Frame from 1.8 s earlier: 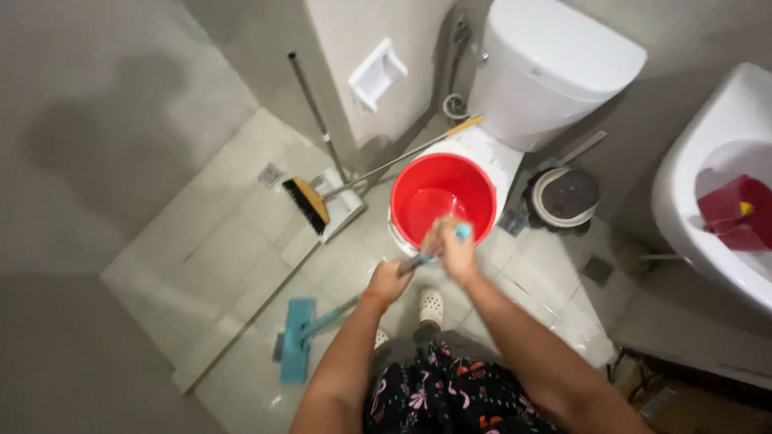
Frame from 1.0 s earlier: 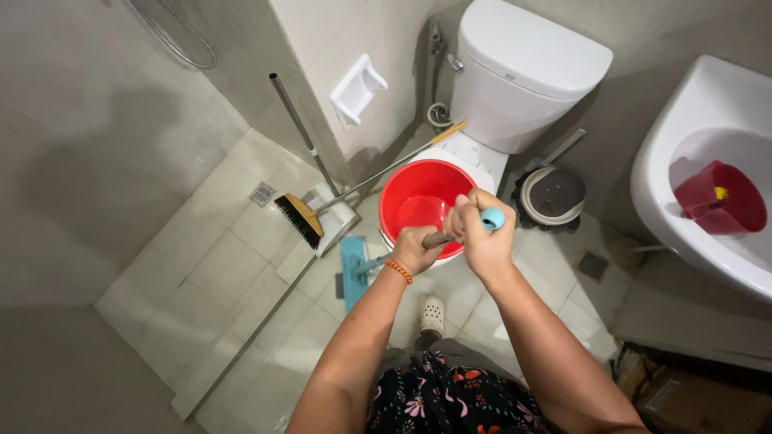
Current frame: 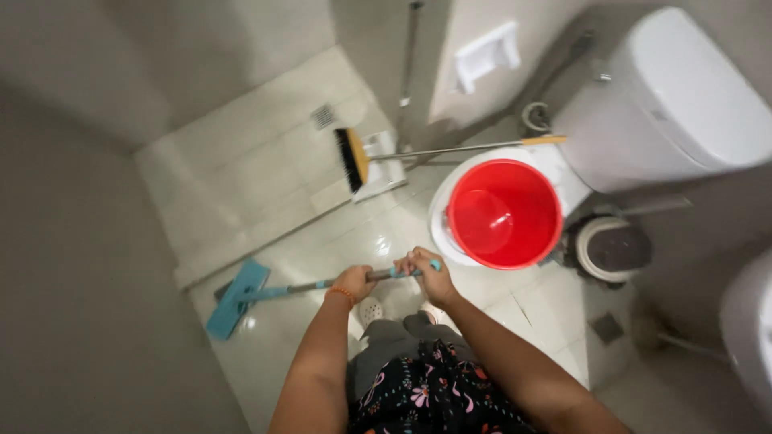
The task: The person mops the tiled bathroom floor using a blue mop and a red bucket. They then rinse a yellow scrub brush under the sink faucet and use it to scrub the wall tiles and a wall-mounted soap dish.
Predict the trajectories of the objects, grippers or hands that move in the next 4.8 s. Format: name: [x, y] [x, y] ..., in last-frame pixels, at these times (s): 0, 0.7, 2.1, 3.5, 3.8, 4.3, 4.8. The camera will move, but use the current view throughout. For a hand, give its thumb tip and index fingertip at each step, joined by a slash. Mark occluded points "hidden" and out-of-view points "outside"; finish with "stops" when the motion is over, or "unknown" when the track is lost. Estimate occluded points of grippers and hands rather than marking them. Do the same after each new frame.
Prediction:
blue flat mop with metal handle: [314, 286] [323, 210] [184, 122] [289, 137] [240, 98] [243, 79] [282, 114]
left hand: [377, 285]/[372, 283] [406, 211]/[401, 210] [248, 141]/[243, 146] [344, 190]/[335, 194] [292, 156]/[280, 154] [297, 132]/[288, 133] [332, 167]/[325, 166]
right hand: [411, 253]/[412, 268] [483, 193]/[479, 208] [219, 148]/[219, 145] [311, 206]/[317, 208] [248, 170]/[256, 167] [253, 132]/[257, 141] [305, 176]/[310, 180]

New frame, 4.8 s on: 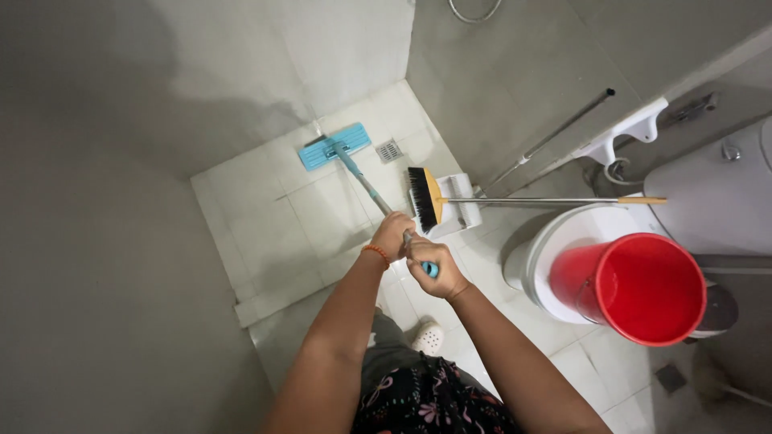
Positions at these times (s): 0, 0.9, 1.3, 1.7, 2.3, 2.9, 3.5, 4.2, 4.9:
blue flat mop with metal handle: [374, 195] [363, 156] [357, 141] [372, 152] [388, 152] [405, 159] [423, 191] [337, 220] [265, 221]
left hand: [412, 236]/[406, 236] [397, 200]/[384, 203] [396, 182]/[388, 178] [411, 192]/[402, 195] [417, 197]/[408, 197] [431, 222]/[423, 223] [446, 247]/[436, 242] [386, 257]/[376, 259] [323, 251]/[313, 256]
right hand: [411, 262]/[417, 266] [374, 224]/[382, 230] [382, 193]/[387, 198] [396, 211]/[406, 220] [388, 220]/[397, 228] [419, 240]/[429, 253] [440, 263]/[441, 269] [381, 277]/[389, 284] [303, 290]/[310, 292]

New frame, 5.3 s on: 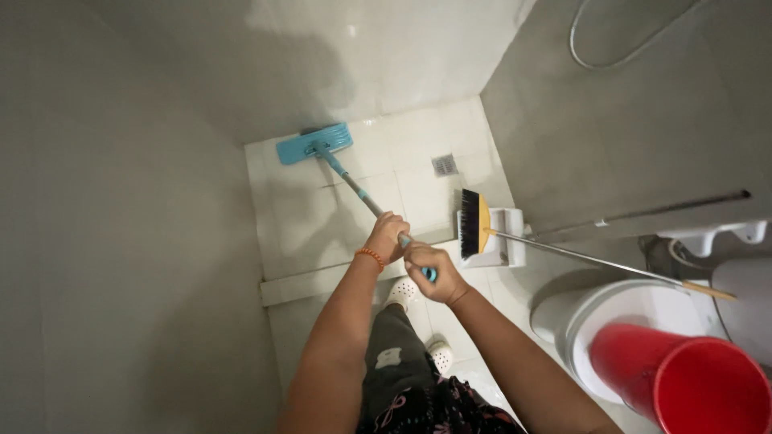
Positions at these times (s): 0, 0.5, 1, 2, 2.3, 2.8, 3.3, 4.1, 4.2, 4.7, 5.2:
blue flat mop with metal handle: [364, 197] [420, 222] [428, 244] [358, 140] [364, 144] [413, 198] [369, 186] [281, 206] [288, 217] [390, 269] [456, 253]
left hand: [409, 236]/[401, 238] [465, 259]/[454, 259] [466, 277]/[455, 275] [403, 184]/[395, 183] [411, 187]/[405, 187] [496, 212]/[490, 212] [447, 179]/[448, 183] [344, 227]/[339, 216] [350, 235]/[341, 232] [472, 281]/[457, 281] [533, 261]/[526, 256]
right hand: [409, 263]/[413, 270] [471, 287]/[477, 297] [493, 305]/[485, 322] [402, 157]/[387, 178] [418, 178]/[408, 198] [580, 191]/[555, 197] [486, 152]/[483, 161] [358, 210]/[355, 218] [362, 226]/[359, 238] [529, 293]/[519, 296] [638, 244]/[615, 264]

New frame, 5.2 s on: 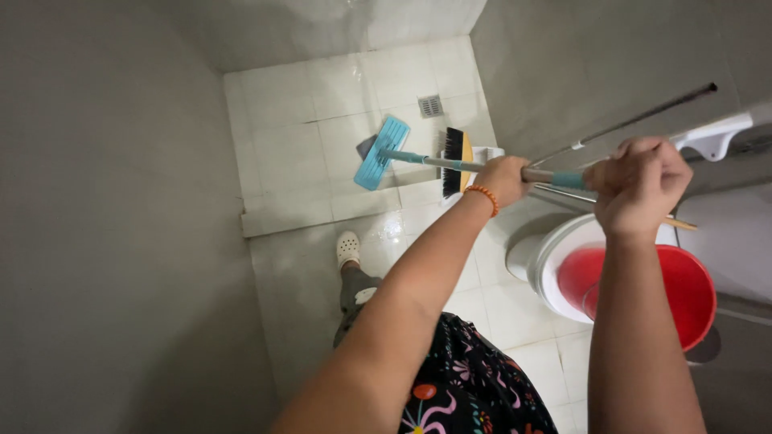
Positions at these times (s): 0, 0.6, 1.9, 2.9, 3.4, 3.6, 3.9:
blue flat mop with metal handle: [464, 166] [319, 153] [312, 130] [368, 155] [448, 175] [459, 170] [444, 162]
left hand: [530, 187]/[524, 183] [386, 160]/[381, 165] [374, 157]/[367, 160] [412, 186]/[413, 187] [479, 215]/[478, 217] [486, 215]/[487, 215] [483, 201]/[481, 201]
right hand: [649, 143]/[623, 164] [432, 139]/[428, 154] [410, 151]/[406, 162] [431, 202]/[427, 207] [519, 235]/[512, 240] [531, 232]/[524, 238] [542, 210]/[534, 213]

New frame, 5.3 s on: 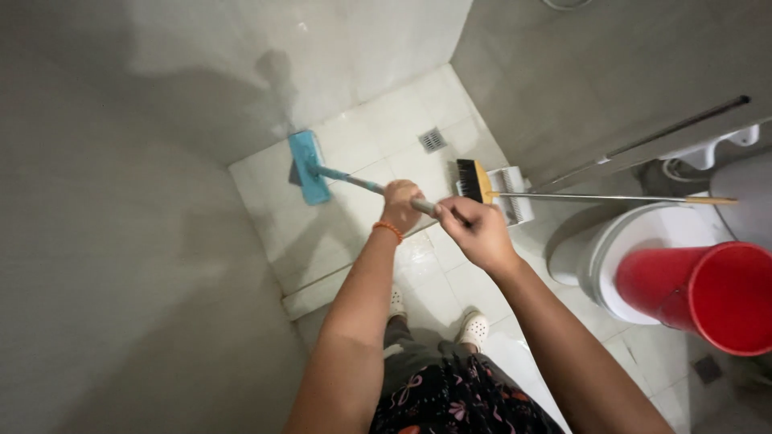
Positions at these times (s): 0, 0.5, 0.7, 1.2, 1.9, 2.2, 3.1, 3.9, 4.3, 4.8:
blue flat mop with metal handle: [370, 186] [491, 195] [505, 202] [495, 238] outside outside outside outside outside outside
left hand: [424, 200]/[419, 205] [505, 226]/[499, 229] [513, 235]/[505, 235] [523, 245]/[518, 240] [728, 367]/[717, 352] outside outside outside outside outside
right hand: [439, 214]/[439, 215] [548, 244]/[544, 243] [568, 253]/[561, 254] [622, 241]/[616, 235] outside outside outside outside outside outside

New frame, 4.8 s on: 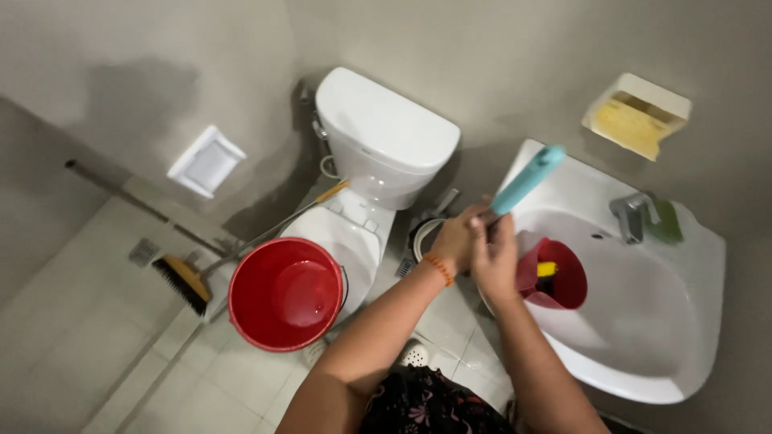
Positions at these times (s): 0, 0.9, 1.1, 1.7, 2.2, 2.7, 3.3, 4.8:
blue flat mop with metal handle: [482, 221] outside outside outside stops
dark red water dipper with yellow scrub brush: [551, 275] [551, 275] [551, 275] [551, 275] [430, 93] [434, 75] [436, 82] [440, 102]
chrome faucet lever: [632, 211] [632, 211] [632, 211] [632, 211] outside outside outside [481, 41]
left hand: [495, 228]/[497, 204] [375, 15]/[380, 10] outside [420, 10]/outside [408, 102]/[403, 98] [399, 93]/[402, 83] [402, 102]/[400, 92] [395, 124]/[390, 121]
right hand: [471, 221]/[483, 200] outside outside [431, 11]/outside [486, 29]/[497, 20] [480, 19]/[475, 18] [495, 35]/[496, 36] [425, 147]/[428, 125]

